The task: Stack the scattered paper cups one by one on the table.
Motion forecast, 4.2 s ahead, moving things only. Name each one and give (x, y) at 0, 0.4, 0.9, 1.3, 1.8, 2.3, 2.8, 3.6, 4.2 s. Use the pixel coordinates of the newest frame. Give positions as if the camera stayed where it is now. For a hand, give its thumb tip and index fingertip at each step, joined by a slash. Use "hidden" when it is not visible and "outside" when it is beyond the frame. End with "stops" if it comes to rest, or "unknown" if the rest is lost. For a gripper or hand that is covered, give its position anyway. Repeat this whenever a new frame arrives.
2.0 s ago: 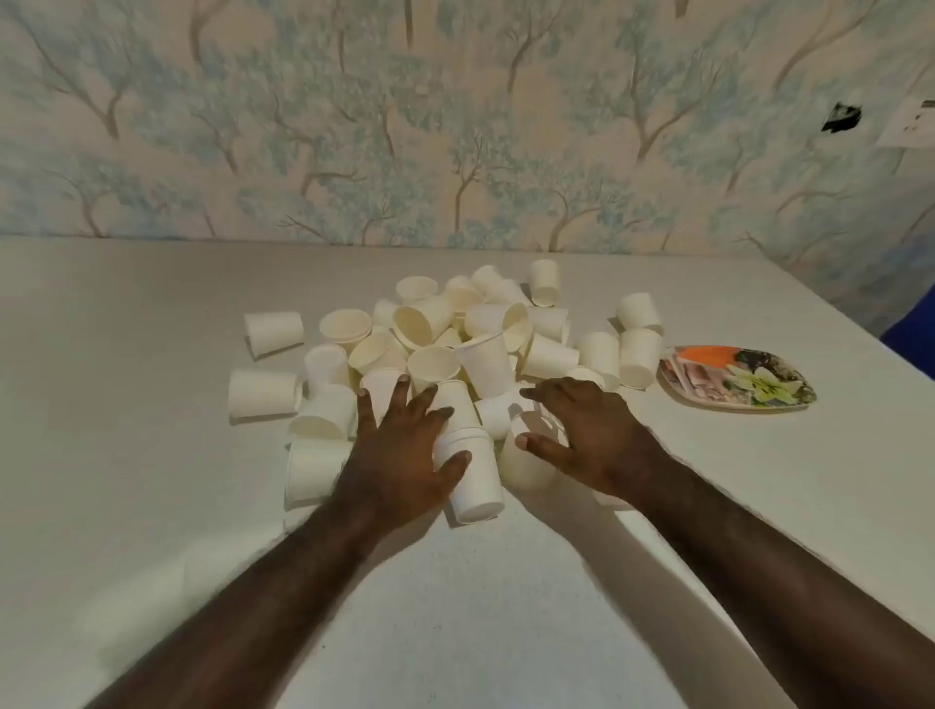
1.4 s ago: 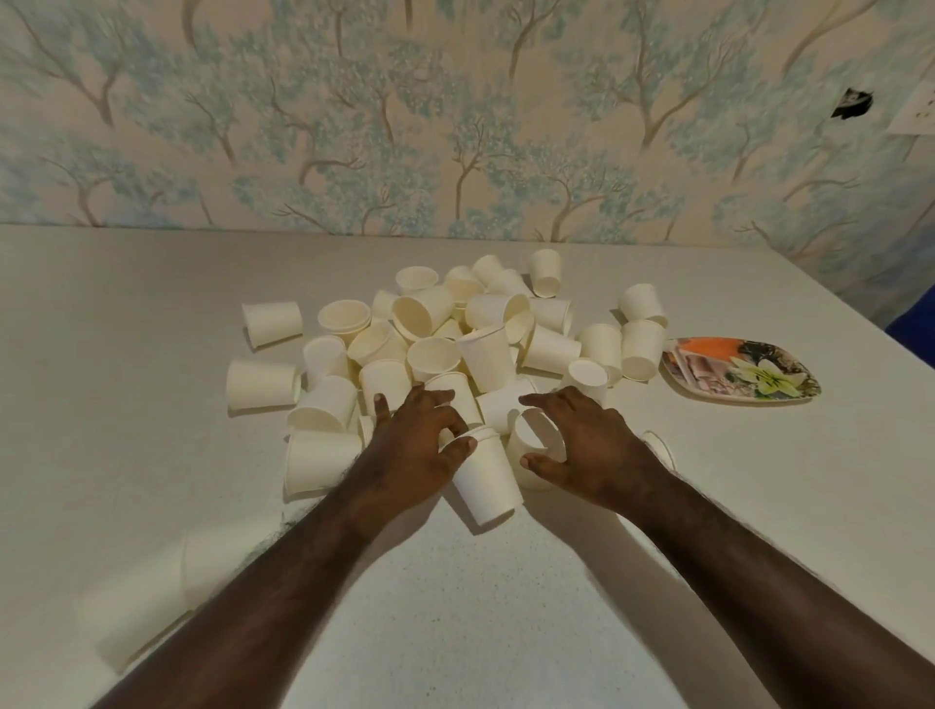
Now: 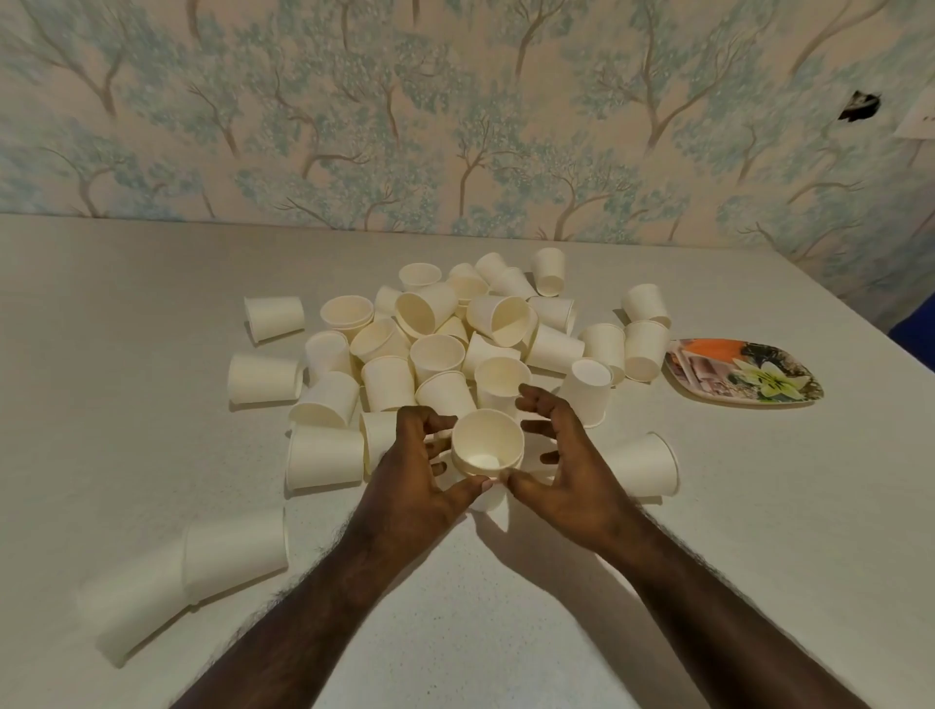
stack of nested white paper cups: (486, 477) (484, 471) (485, 467) (492, 467) (486, 460) (483, 466) (435, 443) (401, 433) (411, 424)
white paper cup: hidden (536, 427) (529, 387) (497, 446) hidden hidden hidden hidden hidden
white paper cup: (641, 466) (641, 466) (641, 466) (639, 459) (637, 454) (504, 410) (426, 417) hidden hidden
white paper cup: (501, 383) (501, 383) (501, 383) (501, 383) (501, 383) (501, 383) (488, 390) (312, 373) (366, 391)
white paper cup: (586, 392) (586, 392) (586, 392) (586, 392) (586, 392) (586, 392) (586, 392) (569, 392) (565, 392)
left hand: (497, 481)/(447, 414) (505, 494)/(478, 441) (504, 493)/(469, 448) (525, 497)/(469, 403) (518, 488)/(464, 397) (511, 496)/(457, 399) (471, 477)/(402, 376) (435, 454)/(375, 360) (441, 459)/(385, 360)
right hand: (489, 472)/(520, 387) (536, 435)/(558, 389) (575, 381)/(570, 357) (556, 427)/(545, 412) (661, 432)/(667, 403) (552, 411)/(541, 395) (515, 408)/(514, 371) (430, 376)/(422, 363) (569, 404)/(593, 346)

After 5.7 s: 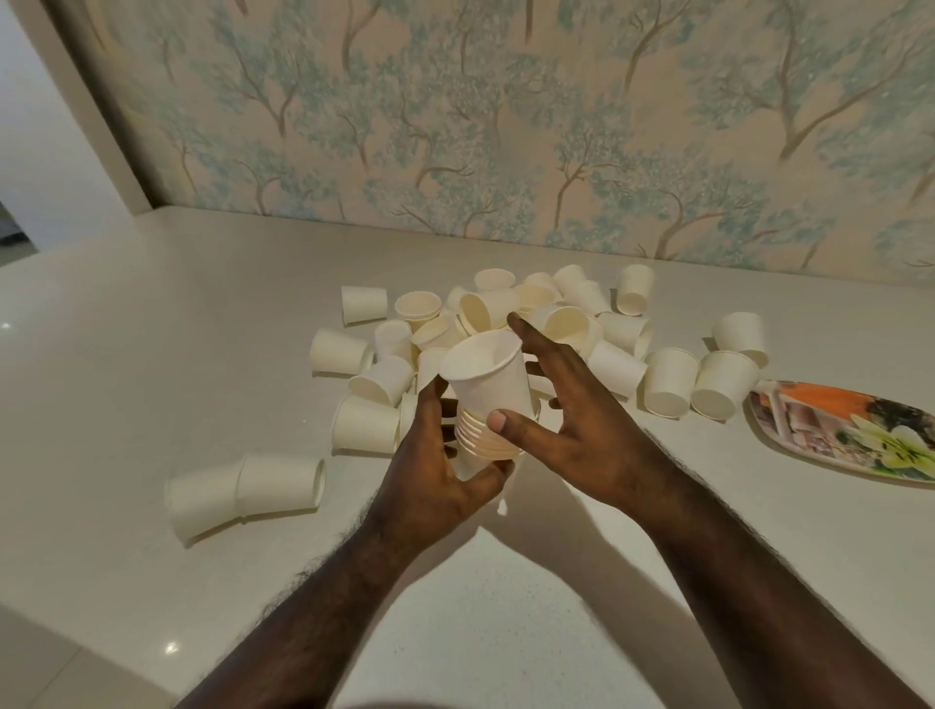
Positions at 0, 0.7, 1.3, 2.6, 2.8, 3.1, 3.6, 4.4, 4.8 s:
stack of nested white paper cups: (486, 439) (296, 336) (276, 321) (286, 344) (285, 342) (287, 334) (236, 298) (235, 303) (278, 325)
white paper cup: (489, 377) (270, 304) hidden hidden hidden hidden hidden hidden hidden
white paper cup: (280, 484) (280, 484) (294, 449) (275, 280) (279, 285) (283, 304) (229, 271) hidden hidden
white paper cup: (202, 501) (202, 501) (202, 501) (202, 501) (202, 501) (202, 501) (202, 501) (253, 399) (305, 241)
left hand: (521, 462)/(464, 370) (317, 365)/(277, 287) (294, 347)/(255, 273) (305, 368)/(270, 280) (301, 367)/(267, 282) (303, 368)/(266, 275) (252, 332)/(210, 254) (258, 342)/(208, 263) (298, 361)/(261, 278)
right hand: (485, 412)/(516, 310) (346, 443)/(350, 388) (277, 460)/(287, 419) (268, 296)/(300, 283) (268, 290)/(307, 282) (269, 324)/(310, 266) (246, 490)/(183, 439) (266, 403)/(266, 392) (337, 238)/(355, 225)

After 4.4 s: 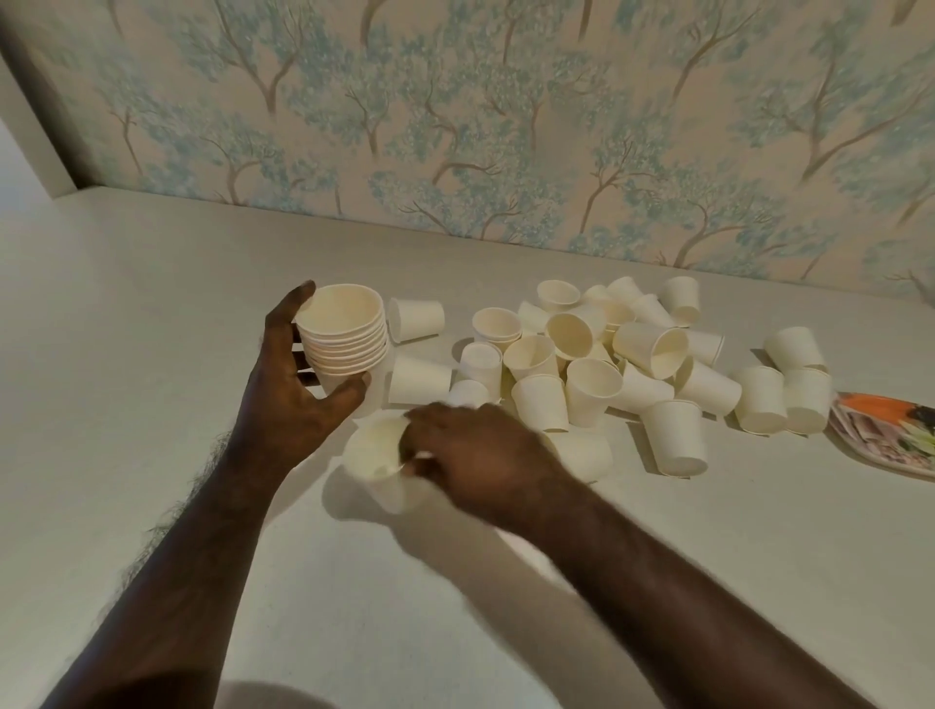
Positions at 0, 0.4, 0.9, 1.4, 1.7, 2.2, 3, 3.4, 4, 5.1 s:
stack of nested white paper cups: (345, 339) (407, 366) (473, 394) (454, 366) (456, 366) (463, 374) (467, 377) (470, 379) (549, 418) (602, 446)
white paper cup: (387, 460) (510, 278) (482, 331) (455, 331) hidden hidden hidden hidden hidden hidden
white paper cup: (523, 475) (523, 475) (523, 475) (523, 475) (512, 465) (585, 285) (474, 338) hidden hidden hidden
white paper cup: (583, 455) (583, 455) (583, 455) (583, 455) (583, 455) (583, 455) (583, 455) (541, 426) (677, 366) (783, 449)
white paper cup: (675, 437) (675, 437) (675, 437) (675, 437) (675, 437) (675, 437) (675, 437) (675, 437) (675, 437) (829, 380)
left hand: (370, 385)/(312, 290) (431, 409)/(386, 309) (504, 422)/(450, 315) (480, 408)/(417, 306) (480, 411)/(420, 309) (483, 420)/(433, 316) (491, 424)/(434, 319) (493, 426)/(438, 323) (577, 456)/(522, 346) (637, 492)/(565, 386)
right hand: (407, 465)/(399, 449) (566, 277)/(563, 257) (517, 341)/(515, 325) (545, 497)/(484, 446) (525, 487)/(508, 463) (638, 299)/(634, 277) (575, 476)/(521, 439) (571, 442)/(567, 426) (639, 370)/(623, 338) (757, 342)/(752, 333)

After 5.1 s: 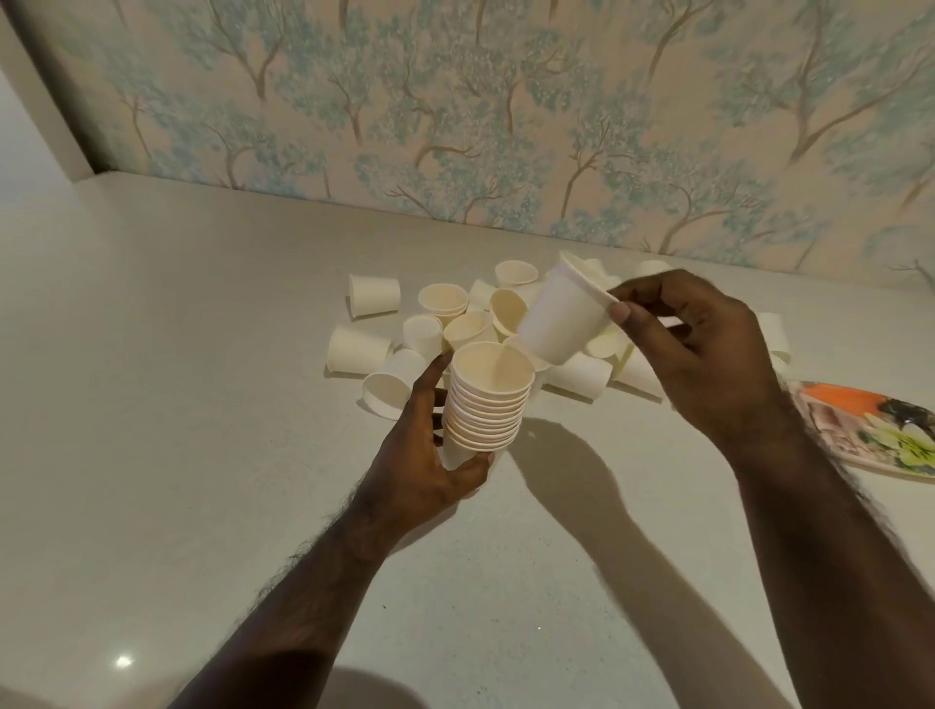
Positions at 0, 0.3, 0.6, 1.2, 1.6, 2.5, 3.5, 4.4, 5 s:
stack of nested white paper cups: (484, 406) (493, 414) (466, 394) (429, 375) (411, 355) (391, 338) (407, 359) (389, 344) (420, 350)
white paper cup: (562, 310) (526, 359) (474, 348) hidden hidden hidden hidden hidden hidden
white paper cup: (501, 381) (501, 381) (501, 381) (501, 381) (501, 381) (504, 435) (458, 283) (428, 314) hidden
white paper cup: hidden hidden (534, 351) (508, 263) (425, 303) hidden hidden hidden hidden
white paper cup: (467, 332) (467, 332) (467, 332) (467, 332) (467, 332) (467, 332) (467, 332) (470, 280) (428, 296)
left hand: (510, 450)/(456, 348) (522, 452)/(465, 352) (494, 438)/(430, 340) (454, 423)/(398, 326) (435, 404)/(383, 305) (410, 391)/(359, 298) (422, 406)/(380, 312) (407, 399)/(357, 306) (440, 408)/(392, 314)
right hand: (620, 302)/(615, 294) (551, 345)/(539, 330) (542, 358)/(537, 333) (535, 266)/(531, 259) (455, 269)/(448, 252) (481, 367)/(491, 371) (448, 256)/(436, 225) (487, 284)/(491, 276) (498, 266)/(487, 248)

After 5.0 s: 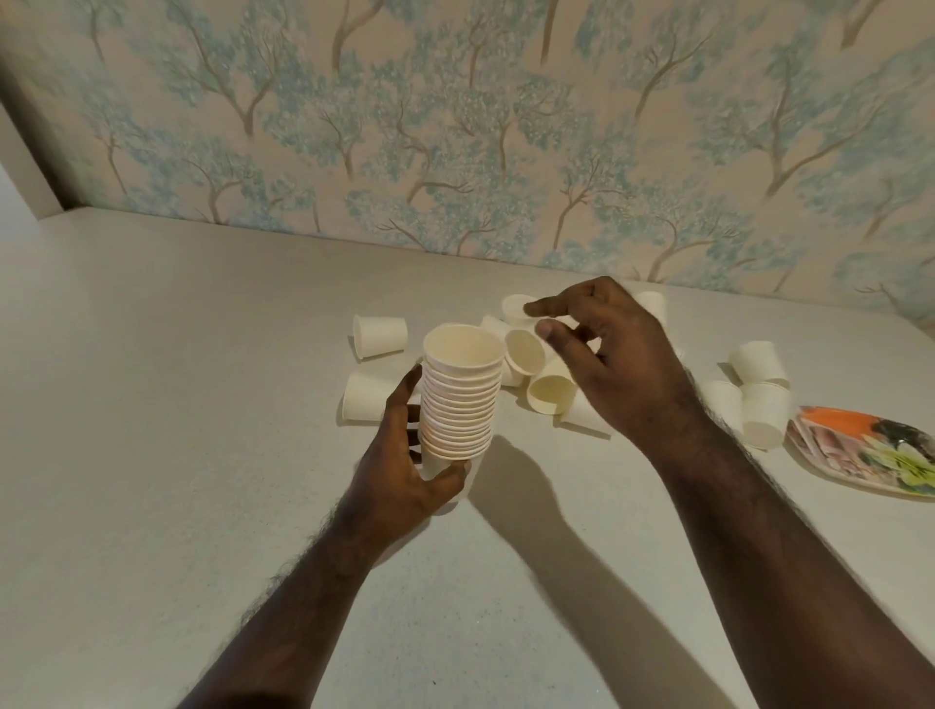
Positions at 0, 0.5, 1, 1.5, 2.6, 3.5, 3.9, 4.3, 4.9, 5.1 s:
stack of nested white paper cups: (459, 405) (422, 415) (446, 415) (496, 429) (484, 414) (493, 426) (480, 416) (472, 411) (490, 418) (481, 423)
white paper cup: (527, 352) (516, 347) (522, 291) (516, 354) (487, 358) hidden hidden hidden hidden hidden
white paper cup: (586, 411) (586, 411) (586, 411) (586, 411) (601, 412) (503, 347) (482, 358) hidden hidden hidden
white paper cup: (602, 367) (602, 367) (602, 367) (602, 367) (602, 367) (602, 367) (586, 368) (588, 379) (516, 308) (508, 318)
left hand: (483, 465)/(427, 369) (449, 477)/(381, 382) (471, 475)/(408, 381) (521, 479)/(461, 382) (503, 475)/(457, 384) (514, 477)/(456, 385) (502, 477)/(446, 388) (493, 476)/(436, 383) (513, 468)/(456, 381) (503, 471)/(445, 383)
right hand: (542, 322)/(529, 303) (538, 367)/(529, 351) (569, 317)/(554, 292) (569, 354)/(541, 324) (629, 420)/(606, 406) (578, 340)/(566, 289) (591, 388)/(592, 362) (604, 371)/(609, 370) (558, 323)/(555, 309) (546, 334)/(541, 322)

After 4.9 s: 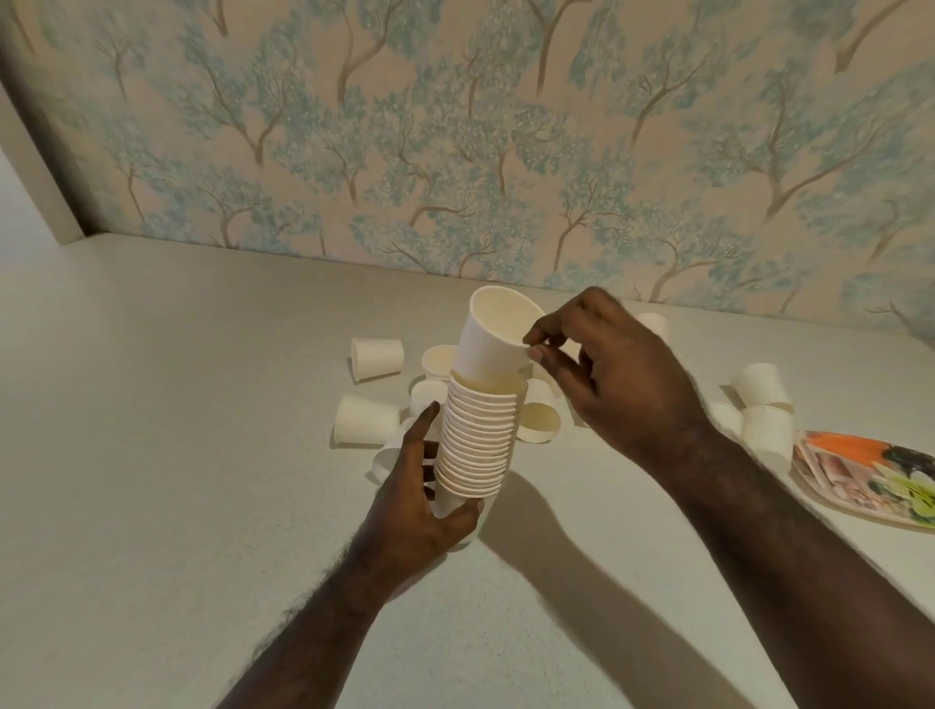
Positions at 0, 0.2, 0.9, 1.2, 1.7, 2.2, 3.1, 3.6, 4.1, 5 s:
stack of nested white paper cups: (475, 444) (466, 449) (453, 445) (462, 459) (548, 472) (590, 473) (533, 477) (559, 479) (535, 464) (535, 458)
white paper cup: (494, 336) (486, 346) (459, 376) hidden hidden hidden hidden hidden hidden hidden
white paper cup: (538, 414) (538, 414) (535, 415) (551, 419) (612, 346) (589, 400) hidden hidden hidden hidden
white paper cup: (665, 398) (665, 398) (665, 398) (665, 398) (665, 398) (665, 398) (617, 405) (657, 391) (557, 398) hidden
white paper cup: (557, 355) (557, 355) (557, 355) (557, 355) (557, 355) (557, 355) (557, 355) (556, 359) (555, 363) (571, 295)
left hand: (496, 496)/(443, 406) (487, 499)/(432, 408) (477, 514)/(414, 418) (486, 529)/(422, 434) (578, 538)/(504, 437) (624, 540)/(540, 440) (560, 542)/(493, 457) (591, 535)/(510, 445) (567, 532)/(491, 446) (569, 525)/(490, 439)
right hand: (536, 351)/(534, 336) (525, 362)/(521, 349) (541, 415)/(547, 383) (577, 400)/(584, 408) (663, 300)/(649, 299) (671, 345)/(661, 351) (602, 383)/(593, 373) (622, 359)/(605, 339) (577, 376)/(570, 345) (615, 293)/(611, 283)

